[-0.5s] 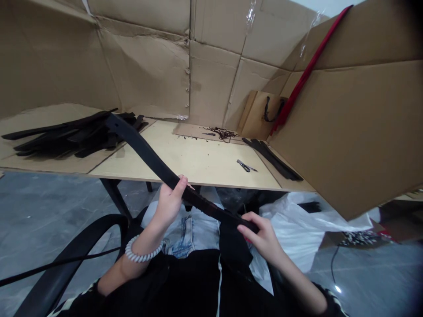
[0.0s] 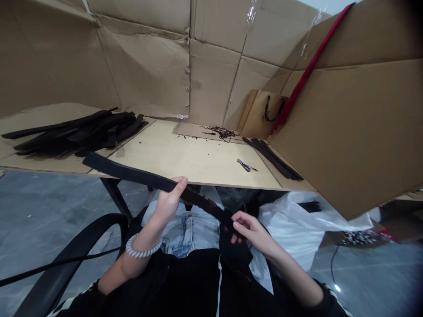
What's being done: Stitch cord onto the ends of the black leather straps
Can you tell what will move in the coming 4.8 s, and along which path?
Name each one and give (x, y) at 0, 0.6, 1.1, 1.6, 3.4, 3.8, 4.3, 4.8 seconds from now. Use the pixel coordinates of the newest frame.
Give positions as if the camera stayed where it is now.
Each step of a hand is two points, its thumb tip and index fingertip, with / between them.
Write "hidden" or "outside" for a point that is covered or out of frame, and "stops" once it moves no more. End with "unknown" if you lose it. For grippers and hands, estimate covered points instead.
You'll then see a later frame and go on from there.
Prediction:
long curved black strap: (180, 189) (176, 198) (178, 195) (178, 196) (179, 198) (176, 188) (175, 193) (181, 190)
thin dark brown cord: (206, 204) (199, 215) (200, 211) (199, 213) (201, 214) (199, 200) (197, 211) (201, 205)
right hand: (234, 222)/(232, 231) (234, 217)/(228, 253) (230, 225)/(229, 263) (234, 219)/(232, 255) (232, 222)/(227, 245) (235, 224)/(231, 233) (233, 222)/(229, 238) (236, 222)/(232, 249)

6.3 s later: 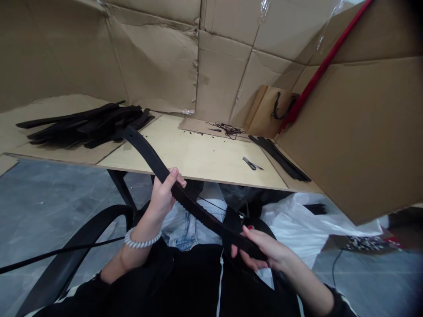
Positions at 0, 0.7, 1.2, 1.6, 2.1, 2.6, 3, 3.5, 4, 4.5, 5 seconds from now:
long curved black strap: (184, 198) (187, 189) (187, 199) (187, 186) (189, 201) (189, 188) (185, 195) (187, 186) (186, 193) (185, 190) (187, 194)
thin dark brown cord: (202, 213) (205, 203) (202, 210) (204, 198) (201, 212) (205, 199) (204, 206) (206, 194) (204, 203) (205, 198) (203, 204)
left hand: (178, 166)/(178, 182) (176, 165)/(182, 182) (164, 173)/(178, 185) (163, 174)/(169, 184) (169, 168)/(174, 178) (167, 173)/(170, 184) (174, 171)/(175, 185) (172, 171)/(172, 181) (171, 174)/(182, 183) (175, 184)/(182, 179) (163, 188)/(178, 179)
right hand: (238, 223)/(231, 247) (240, 228)/(246, 230) (253, 234)/(246, 263) (241, 231)/(234, 244) (245, 235)/(236, 256) (246, 229)/(243, 245) (247, 224)/(248, 230) (247, 224)/(249, 226) (245, 226)/(246, 227) (245, 229)/(247, 233) (251, 222)/(248, 220)

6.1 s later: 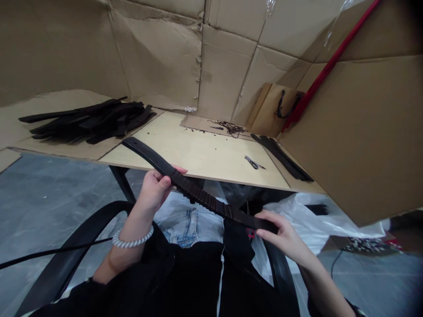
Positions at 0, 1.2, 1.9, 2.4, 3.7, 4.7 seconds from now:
long curved black strap: (194, 192) (193, 188) (193, 189) (190, 196) (169, 196) (177, 193)
thin dark brown cord: (206, 200) (208, 196) (205, 197) (201, 203) (201, 214) (212, 214)
left hand: (169, 179)/(183, 171) (175, 180)/(177, 179) (168, 178)/(182, 169) (157, 175)/(177, 166) (179, 223)/(191, 195) (199, 221)/(203, 200)
right hand: (254, 231)/(253, 227) (256, 226)/(252, 237) (261, 227)/(257, 230) (252, 229)/(256, 230) (249, 229)/(255, 227) (243, 225)/(250, 227)

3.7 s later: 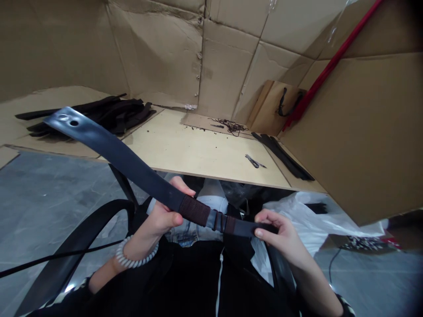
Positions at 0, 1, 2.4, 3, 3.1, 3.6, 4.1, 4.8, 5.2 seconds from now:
long curved black strap: (169, 195) (177, 193) (281, 153) (271, 154) (271, 154) (270, 154) (258, 152) (262, 153) (246, 148)
thin dark brown cord: (202, 214) (212, 214) (257, 186) (252, 189) (252, 188) (250, 187) (248, 189) (251, 190) (247, 189)
left hand: (179, 223)/(191, 195) (199, 222)/(203, 200) (226, 205)/(226, 206) (224, 192)/(230, 194) (222, 190)/(230, 187) (208, 179)/(212, 179) (220, 186)/(220, 187) (223, 184)/(229, 189) (227, 191)/(237, 189)
right hand: (250, 229)/(256, 227) (244, 225)/(250, 226) (242, 181)/(239, 187) (234, 188)/(233, 189) (234, 186)/(234, 189) (234, 185)/(233, 190) (225, 191)/(228, 188) (235, 190)/(236, 193) (234, 189)/(234, 191)

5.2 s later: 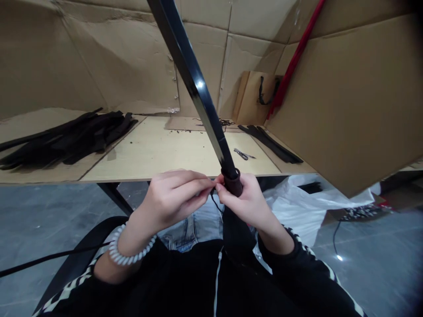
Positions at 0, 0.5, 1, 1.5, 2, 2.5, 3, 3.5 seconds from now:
long curved black strap: (220, 145) (214, 146) (234, 146) (220, 144) (221, 147) (233, 148) (234, 149) (229, 149)
left hand: (207, 192)/(215, 188) (202, 191)/(207, 193) (198, 186)/(203, 188) (200, 187)/(204, 190) (201, 187)/(203, 190) (196, 190)/(198, 191) (207, 200)/(202, 193) (212, 192)/(213, 188)
right hand: (215, 188)/(216, 190) (214, 190)/(215, 194) (212, 189)/(214, 183) (212, 185)/(210, 183) (210, 191)/(210, 190) (214, 189)/(217, 190) stops

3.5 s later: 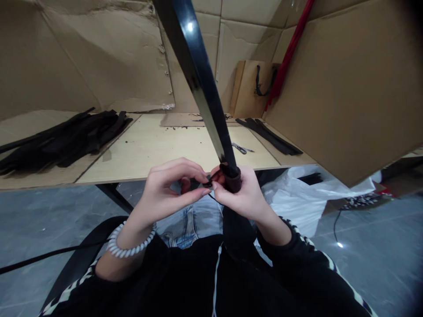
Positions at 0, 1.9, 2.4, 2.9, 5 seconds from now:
long curved black strap: (223, 144) (365, 122) (372, 122) (305, 121) hidden
thin dark brown cord: (225, 180) (303, 155) (309, 155) (264, 166) (304, 177)
right hand: (211, 186)/(213, 188) (307, 158)/(311, 153) (310, 161)/(312, 156) (270, 168)/(271, 163) unknown

